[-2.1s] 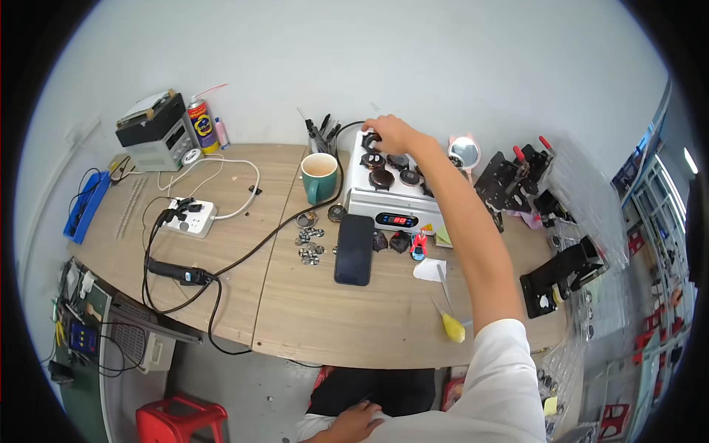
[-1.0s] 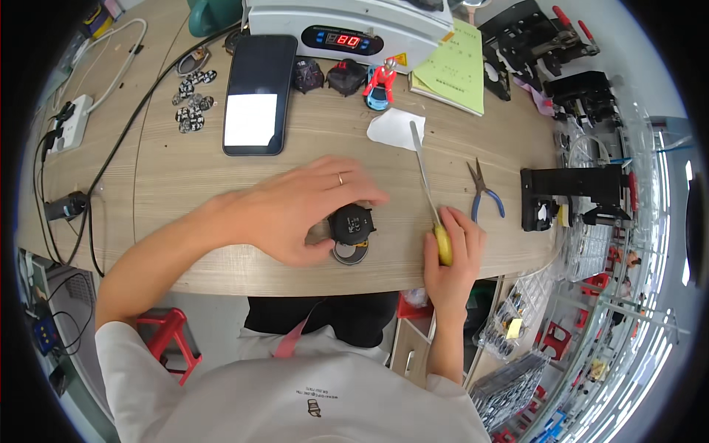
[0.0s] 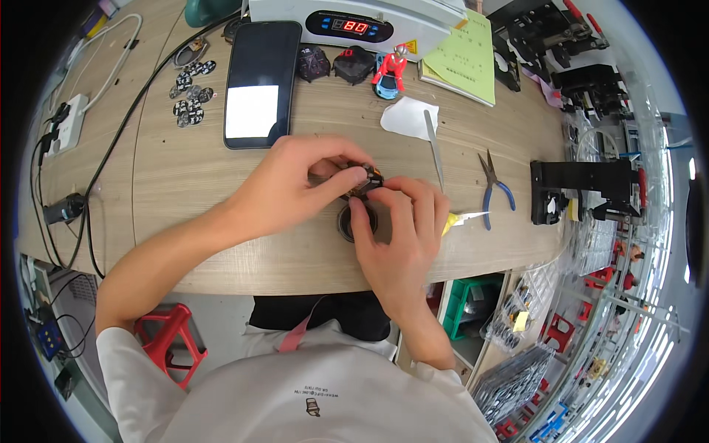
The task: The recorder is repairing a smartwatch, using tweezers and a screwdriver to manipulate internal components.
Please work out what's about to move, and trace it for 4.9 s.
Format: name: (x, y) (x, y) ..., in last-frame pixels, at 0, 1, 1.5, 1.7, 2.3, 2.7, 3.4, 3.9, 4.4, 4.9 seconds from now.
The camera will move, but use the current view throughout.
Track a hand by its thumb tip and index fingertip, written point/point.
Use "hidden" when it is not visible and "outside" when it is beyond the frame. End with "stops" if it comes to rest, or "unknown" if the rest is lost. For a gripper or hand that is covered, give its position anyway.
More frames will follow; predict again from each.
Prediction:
black smartwatch body: (362, 182) (363, 195) (356, 193) stops
round smartwatch screen: (353, 223) (384, 211) stops
metal tweezers: (434, 150) (434, 150) (432, 142) (424, 140) (405, 136) (402, 136) (401, 136) (403, 136) (401, 136) (399, 141)
left hand: (357, 176)/(365, 166) (348, 220)/(373, 168) (340, 219)/(372, 173) (339, 220)/(372, 173) (336, 218)/(362, 172) (337, 219)/(362, 173) stops
right hand: (365, 204)/(375, 194) (429, 174)/(437, 171) (442, 157)/(455, 149) (428, 150)/(439, 139) (405, 131)/(395, 128) (405, 130)/(392, 127) (404, 128)/(392, 125) (406, 128)/(394, 125) (404, 126)/(393, 122) (403, 133)/(393, 133)

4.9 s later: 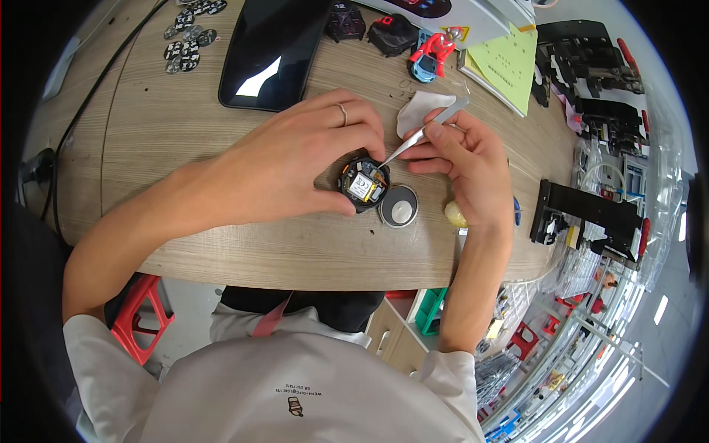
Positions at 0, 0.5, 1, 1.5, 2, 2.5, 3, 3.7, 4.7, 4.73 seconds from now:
black smartwatch body: (363, 182) (365, 175) (346, 156) (334, 154) (365, 175) (354, 169) (359, 172) (356, 204) (353, 212) (356, 213)
round smartwatch screen: (398, 206) (398, 206) (410, 213) (496, 314) hidden hidden hidden hidden hidden hidden
yellow-handled blade tool: (455, 214) (455, 214) (455, 214) (455, 214) (455, 214) (463, 208) (480, 247) (454, 286) (439, 275) (441, 278)
metal tweezers: (424, 131) (485, 122) (459, 124) stops
left hand: (343, 204)/(373, 159) (345, 198)/(374, 153) (315, 184)/(367, 141) (301, 172)/(351, 129) (341, 200)/(386, 151) (357, 171)/(372, 149) (340, 196)/(401, 139) (335, 224)/(403, 168) (333, 226)/(405, 162) (334, 227)/(397, 171)
right hand: (430, 123)/(417, 120) (481, 136)/(472, 137) (370, 231)/(405, 183) (493, 309)/(505, 308) (521, 302)/(523, 301) (445, 206)/(468, 178) (472, 266)/(505, 250) (438, 273)/(439, 246) (423, 275)/(413, 237) (427, 275)/(415, 238)

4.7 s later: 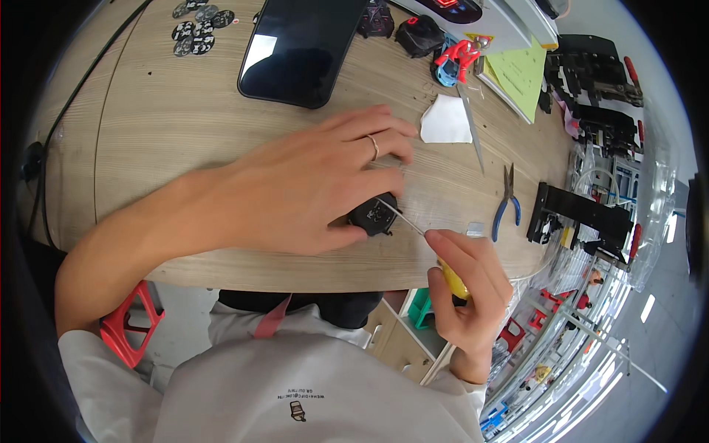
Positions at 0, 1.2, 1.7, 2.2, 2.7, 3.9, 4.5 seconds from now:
yellow-handled blade tool: (452, 277) (438, 269) (437, 270) (439, 269) (438, 273) (454, 251) (399, 237)
left hand: (349, 227)/(419, 174) (356, 231)/(376, 190) (356, 228)/(378, 188) (361, 227)/(379, 187) (341, 215)/(375, 190) (352, 218)/(362, 191) (353, 218)/(378, 189)
right hand: (439, 274)/(432, 239) (462, 282)/(428, 246) (467, 283)/(426, 245) (456, 283)/(429, 241) (455, 278)/(419, 238) (452, 243)/(457, 257) (442, 253)/(433, 247)

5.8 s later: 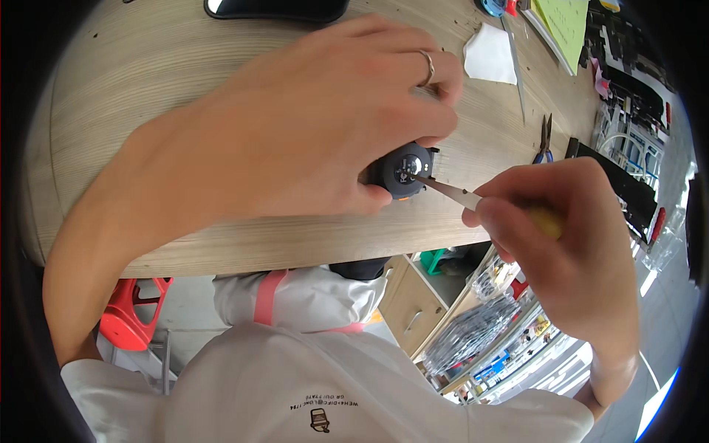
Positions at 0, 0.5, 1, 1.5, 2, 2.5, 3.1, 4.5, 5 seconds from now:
black smartwatch body: (405, 171) (400, 159) (398, 165) (397, 170) (390, 176) (393, 179) (402, 175) (406, 169) (402, 174)
yellow-handled blade tool: (528, 218) (516, 228) (509, 228) (510, 218) (499, 212) (481, 220) (502, 253) (457, 202) (455, 191)
right hand: (494, 207)/(506, 203) (479, 217)/(481, 208) (473, 215)/(467, 214) (474, 213)/(466, 212) (463, 208)/(452, 213) (450, 217)/(441, 216) (470, 232)/(468, 217) (508, 226)/(493, 193) (509, 231)/(506, 227)

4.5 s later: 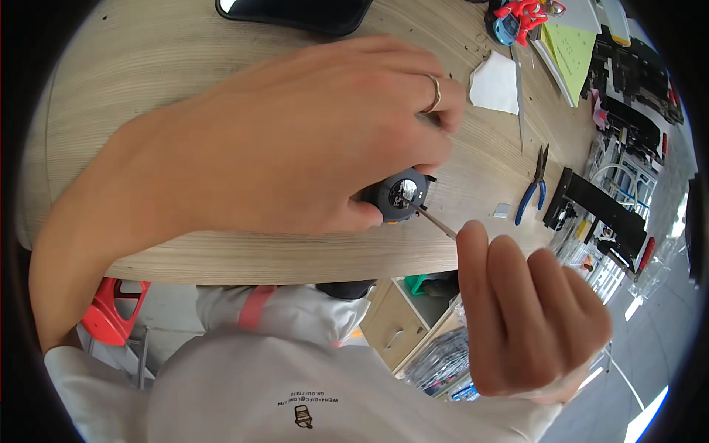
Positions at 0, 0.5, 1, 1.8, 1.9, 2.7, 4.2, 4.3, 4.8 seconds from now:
black smartwatch body: (401, 194) (396, 199) (339, 288) (377, 205) (380, 207) (376, 209) (400, 211) stops
yellow-handled blade tool: (450, 233) (450, 222) (447, 220) (444, 217) (445, 219) (428, 239) (437, 243) stops
left hand: (355, 192)/(400, 164) (355, 196)/(398, 170) (383, 163)/(414, 149) (349, 231)/(437, 133) (353, 235)/(444, 138) (347, 241)/(395, 183) (374, 249)/(384, 186) stops
right hand: (499, 259)/(487, 226) (500, 265)/(498, 261) (471, 290)/(462, 287) (475, 236)/(474, 239) (474, 238)/(474, 240) (472, 262)/(457, 232) (479, 276)/(461, 236) stops

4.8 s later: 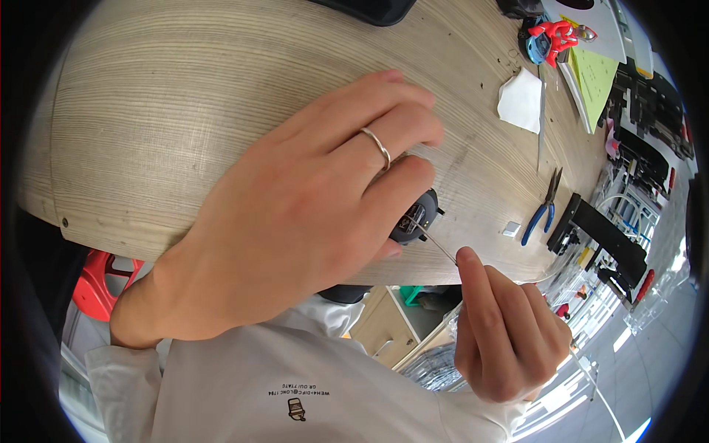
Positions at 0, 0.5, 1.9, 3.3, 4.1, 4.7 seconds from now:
black smartwatch body: (413, 216) (403, 206) (400, 206) (408, 201) (401, 196) (409, 196)
yellow-handled blade tool: (449, 257) (447, 232) (514, 285) (463, 311) (454, 255) (465, 303)
left hand: (389, 255)/(408, 186) (380, 234)/(412, 185) (370, 236)/(416, 188) (387, 230)/(418, 178) (384, 227)/(417, 172) (384, 223)/(428, 171)
right hand: (484, 291)/(472, 252) (496, 297)/(492, 247) (486, 253)/(482, 255) (449, 263)/(430, 289) (471, 270)/(472, 270) (447, 259)/(430, 284)

